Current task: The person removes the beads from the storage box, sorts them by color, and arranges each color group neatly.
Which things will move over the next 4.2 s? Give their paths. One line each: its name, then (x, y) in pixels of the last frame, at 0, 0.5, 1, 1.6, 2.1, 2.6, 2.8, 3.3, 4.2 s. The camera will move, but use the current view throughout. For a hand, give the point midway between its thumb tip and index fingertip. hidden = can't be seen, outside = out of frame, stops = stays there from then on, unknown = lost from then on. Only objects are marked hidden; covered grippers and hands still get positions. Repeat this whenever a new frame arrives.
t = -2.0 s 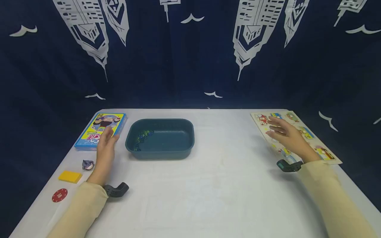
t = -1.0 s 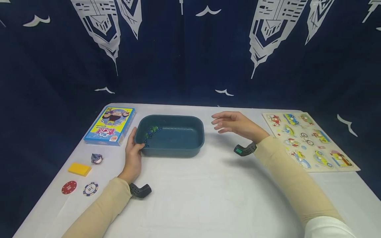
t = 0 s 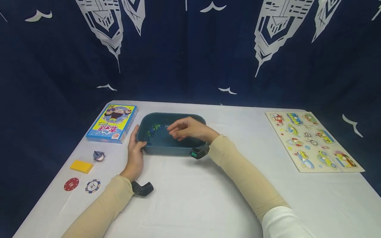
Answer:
blue glass bead: hidden hidden hidden hidden (156, 144) (181, 128) (200, 119) (215, 126) (214, 131)
right hand: (175, 133) (166, 144) (168, 148) (160, 147) (161, 146) (185, 130) (204, 121) (219, 127) (219, 129)

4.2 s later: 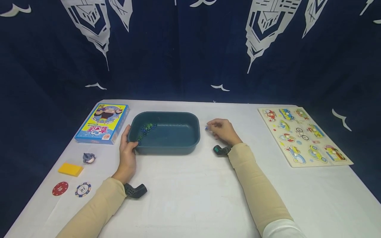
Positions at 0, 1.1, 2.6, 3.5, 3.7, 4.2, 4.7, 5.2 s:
blue glass bead: hidden hidden (158, 124) (210, 122) (212, 126) (211, 128) stops
right hand: (212, 126) (167, 122) (165, 124) (215, 122) (216, 125) (216, 129) (217, 128) (209, 116)

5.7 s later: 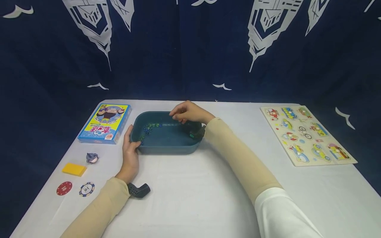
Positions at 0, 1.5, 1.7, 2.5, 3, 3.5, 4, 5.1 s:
blue glass bead: hidden (166, 125) (177, 115) (221, 124) (219, 128) stops
right hand: (177, 116) (171, 124) (181, 115) (225, 124) (225, 129) (224, 122) (199, 110) (164, 127)

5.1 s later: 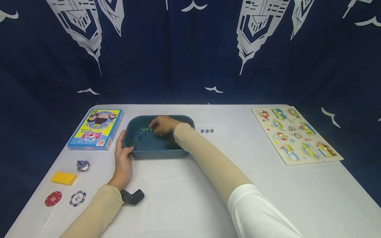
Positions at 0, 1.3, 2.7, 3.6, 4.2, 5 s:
green glass bead: (151, 129) (192, 119) (203, 141) hidden hidden hidden
right hand: (157, 131) (197, 121) (208, 141) (178, 118) (169, 126) (169, 134)

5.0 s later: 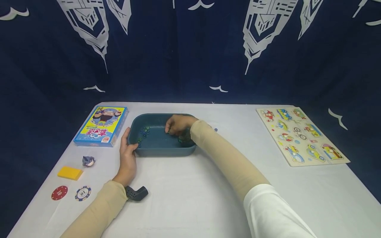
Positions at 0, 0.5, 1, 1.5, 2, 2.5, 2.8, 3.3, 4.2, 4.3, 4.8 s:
green glass bead: (167, 133) (169, 124) (199, 127) (212, 139) stops
right hand: (174, 133) (174, 124) (204, 127) (217, 139) (218, 142) (218, 140) (216, 132) (191, 122) (158, 126) (156, 127) (154, 130)

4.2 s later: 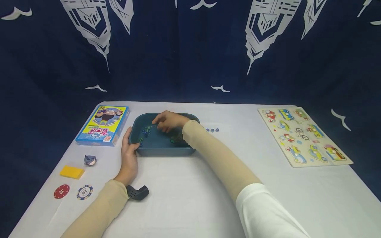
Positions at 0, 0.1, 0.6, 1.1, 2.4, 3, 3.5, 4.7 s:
green glass bead: hidden hidden (149, 127) (153, 131) (207, 125) (221, 137) (220, 142) (221, 142)
right hand: (160, 126) (158, 127) (156, 129) (159, 132) (213, 126) (227, 139) (226, 142) (209, 121)

